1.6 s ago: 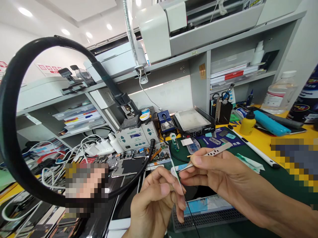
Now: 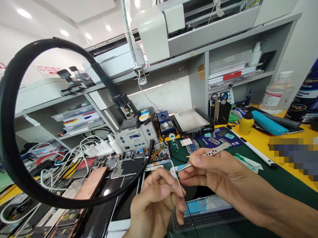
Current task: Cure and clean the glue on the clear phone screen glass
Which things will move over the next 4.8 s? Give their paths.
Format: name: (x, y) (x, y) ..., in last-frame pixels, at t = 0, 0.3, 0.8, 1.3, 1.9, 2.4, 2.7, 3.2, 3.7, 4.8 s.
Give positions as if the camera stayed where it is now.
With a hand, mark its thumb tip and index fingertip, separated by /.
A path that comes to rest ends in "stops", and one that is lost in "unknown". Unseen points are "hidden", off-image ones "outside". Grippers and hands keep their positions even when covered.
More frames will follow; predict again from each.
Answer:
clear phone screen glass: (181, 186) (181, 187) (181, 190) (163, 187) (146, 170) (142, 162) (140, 163) (154, 163) (156, 168) (152, 171)
metal tweezers: (204, 156) (204, 156) (205, 158) (195, 174) (198, 173) (193, 165) (196, 162) (203, 162) (205, 169) (200, 178)
left hand: (168, 186)/(173, 187) (168, 186)/(172, 187) (165, 181)/(170, 182) (149, 170)/(148, 168) (137, 157)/(133, 156) (157, 163)/(156, 161) (157, 167)/(153, 171) (159, 173)/(156, 169) (161, 176)/(159, 175) (156, 181)/(154, 178)
right hand: (190, 155)/(191, 164) (190, 156)/(193, 166) (192, 157)/(193, 167) (185, 174)/(187, 184) (183, 175)/(185, 181) (187, 159)/(189, 165) (191, 155)/(191, 160) (192, 161)/(190, 171) (191, 172)/(190, 175) (185, 181)/(181, 191)

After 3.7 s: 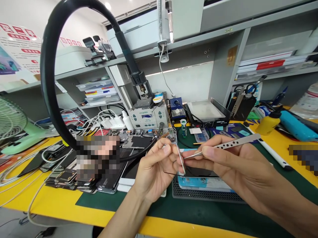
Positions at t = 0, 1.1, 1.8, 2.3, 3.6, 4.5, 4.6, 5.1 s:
metal tweezers: (220, 147) (214, 153) (217, 153) (218, 152) (213, 149) (214, 151) stops
left hand: (173, 148)/(172, 146) (168, 150)/(167, 148) stops
right hand: (205, 148)/(202, 151) (198, 153)/(193, 160) (198, 156)/(193, 160) (197, 155)/(192, 160) (206, 145)/(200, 150) (205, 152)/(200, 151) (204, 153)/(199, 152) (204, 157)/(197, 153)

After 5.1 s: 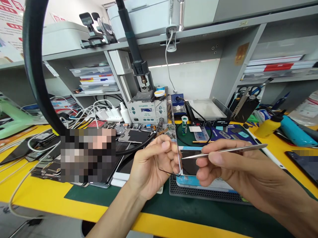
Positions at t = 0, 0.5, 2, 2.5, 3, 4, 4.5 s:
right hand: (212, 157)/(205, 151) (209, 158)/(206, 155) (210, 158)/(207, 155) (209, 159)/(206, 155) (209, 158)/(206, 155) (211, 160)/(208, 158) (210, 158)/(206, 158)

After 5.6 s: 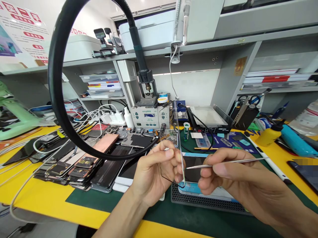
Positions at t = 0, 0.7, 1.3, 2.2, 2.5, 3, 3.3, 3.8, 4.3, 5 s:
clear phone screen glass: (173, 144) (168, 149) (170, 149) (171, 148) (170, 146) (169, 140) stops
metal tweezers: (225, 163) (232, 176) (232, 176) (233, 175) (242, 172) (227, 158) (223, 158) stops
left hand: (173, 152)/(173, 150) (169, 156)/(170, 152) (170, 156)/(171, 153) (172, 156)/(171, 153) (173, 154)/(172, 152) (177, 149)/(175, 152) (177, 151)/(176, 152) (177, 151)/(175, 151) stops
right hand: (215, 166)/(214, 166) (215, 182)/(213, 180) (210, 181)/(208, 181) (209, 177)/(206, 173) (219, 172)/(218, 171) (213, 158)/(211, 158) (209, 158)/(208, 159) (210, 159)/(209, 162) stops

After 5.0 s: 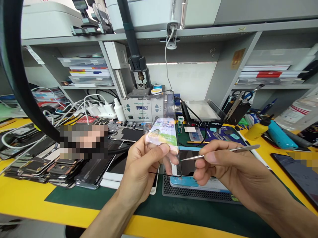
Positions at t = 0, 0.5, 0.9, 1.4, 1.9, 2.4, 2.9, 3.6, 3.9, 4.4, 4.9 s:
metal tweezers: (220, 153) (220, 154) (208, 154) (203, 156) (203, 157) (204, 157) (223, 155) stops
right hand: (204, 155)/(203, 157) (204, 154)/(203, 158) (202, 151)/(207, 158) (199, 153)/(205, 158) (200, 154)/(205, 158) (201, 152)/(206, 160) (203, 152)/(208, 162) (204, 153)/(209, 163) (202, 152)/(208, 160) (202, 151)/(207, 159) (203, 154)/(209, 162)

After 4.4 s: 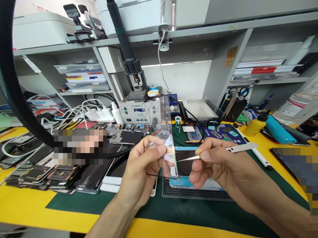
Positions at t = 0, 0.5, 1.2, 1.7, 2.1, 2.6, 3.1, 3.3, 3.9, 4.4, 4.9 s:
clear phone screen glass: (160, 136) (160, 136) (160, 136) (161, 135) (161, 136) (164, 137) (164, 138) (164, 137) (165, 137) stops
metal tweezers: (218, 153) (217, 154) (218, 154) (218, 154) (219, 154) (221, 154) (222, 155) (221, 154) (222, 155) (228, 156) (228, 156)

